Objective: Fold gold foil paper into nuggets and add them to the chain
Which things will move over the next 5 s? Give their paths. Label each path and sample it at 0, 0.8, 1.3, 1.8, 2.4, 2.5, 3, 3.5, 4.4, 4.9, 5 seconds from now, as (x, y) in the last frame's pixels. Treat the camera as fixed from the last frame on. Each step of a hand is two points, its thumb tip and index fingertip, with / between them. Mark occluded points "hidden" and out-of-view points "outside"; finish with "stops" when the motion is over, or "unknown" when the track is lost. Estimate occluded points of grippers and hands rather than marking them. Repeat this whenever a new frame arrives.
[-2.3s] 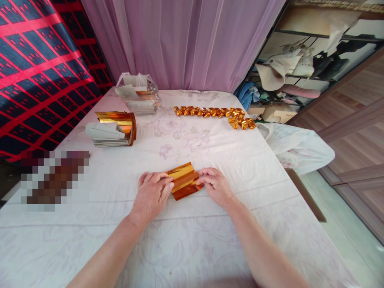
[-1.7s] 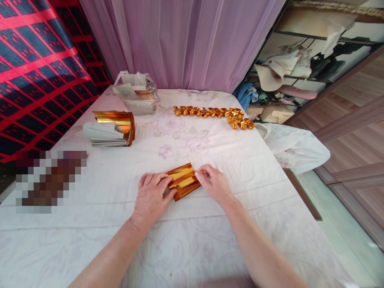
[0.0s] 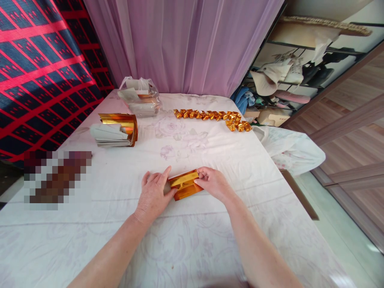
gold foil paper sheet: (185, 184) (187, 176) (186, 182) (181, 184) (178, 185) (178, 185) (180, 187) (179, 184) stops
left hand: (171, 187)/(170, 168) (169, 182)/(168, 172) (167, 183)/(168, 172) (159, 184)/(171, 175) (157, 191)/(170, 182) (156, 192)/(170, 183) (165, 201)/(174, 195) (169, 195)/(171, 195) (168, 188)/(175, 186) (177, 199)/(183, 188) (181, 203)/(185, 190)
right hand: (196, 181)/(194, 176) (201, 178)/(195, 174) (197, 178)/(192, 175) (196, 178)/(189, 178) (199, 190)/(184, 185) (199, 191)/(183, 187) (200, 193)/(184, 187) (190, 191)/(187, 191) (188, 184)/(189, 188) stops

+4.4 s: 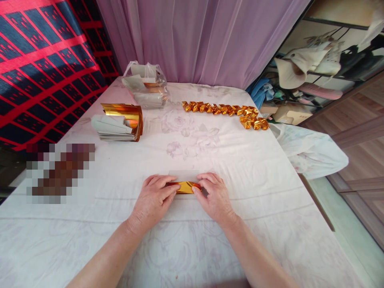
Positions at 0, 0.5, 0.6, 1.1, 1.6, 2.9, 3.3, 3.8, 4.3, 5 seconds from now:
left hand: (174, 189)/(181, 187) (183, 202)/(189, 190) (187, 207)/(192, 192) (189, 210)/(192, 193) (189, 210)/(192, 193) (190, 210)/(192, 195) (188, 211)/(189, 195) (172, 212)/(175, 195) (168, 204)/(171, 195) (169, 204)/(168, 198)
right hand: (195, 186)/(196, 190) (196, 186)/(197, 190) (196, 186)/(197, 190) (196, 186)/(197, 190) (197, 186)/(196, 183) (201, 190)/(197, 187) (201, 189)/(197, 186) (201, 188)/(198, 186) (202, 188)/(196, 182) (189, 203)/(186, 186)

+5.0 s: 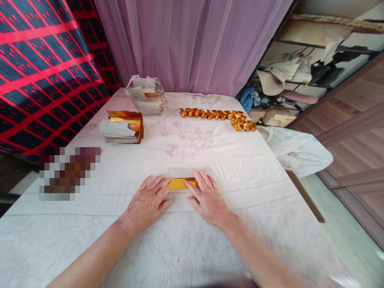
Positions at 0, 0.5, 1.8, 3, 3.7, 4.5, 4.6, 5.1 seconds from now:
left hand: (169, 198)/(168, 194) (169, 195)/(171, 191) (179, 190)/(179, 187) (174, 184)/(174, 186) (173, 192)/(181, 186) (176, 193)/(180, 185) stops
right hand: (187, 198)/(184, 183) (197, 190)/(195, 180) (184, 185)/(182, 187) (185, 183)/(185, 187) stops

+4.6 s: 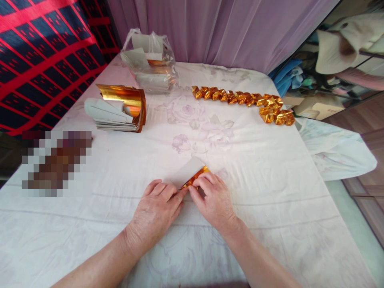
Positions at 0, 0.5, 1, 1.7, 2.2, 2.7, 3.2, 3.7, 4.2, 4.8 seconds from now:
left hand: (181, 200)/(186, 189) (181, 200)/(186, 188) (182, 200)/(186, 188) (181, 200)/(185, 188) (182, 201)/(185, 189) (181, 201)/(184, 189) (181, 199)/(189, 188) (178, 199)/(182, 188) (174, 198)/(177, 189) (175, 197)/(179, 189)

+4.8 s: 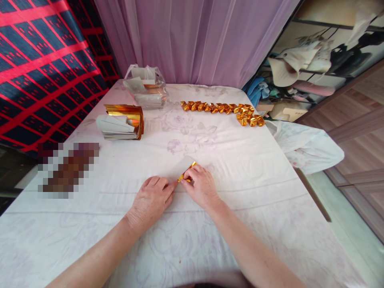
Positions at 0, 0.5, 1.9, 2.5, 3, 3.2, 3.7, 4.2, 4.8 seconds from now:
left hand: (172, 191)/(175, 184) (171, 191)/(175, 184) (181, 189)/(181, 182) (184, 181)/(180, 180) (184, 180)/(181, 178) (184, 178)/(181, 175) (174, 175)/(181, 173) (172, 180)/(180, 176) (174, 190)/(184, 180)
right hand: (182, 180)/(184, 181) (190, 180)/(185, 180) (189, 177)/(184, 179) (199, 172)/(192, 173) (204, 171)/(195, 167) (203, 172)/(195, 167) (198, 170)/(193, 170) (189, 185)/(184, 185) (195, 184)/(190, 184)

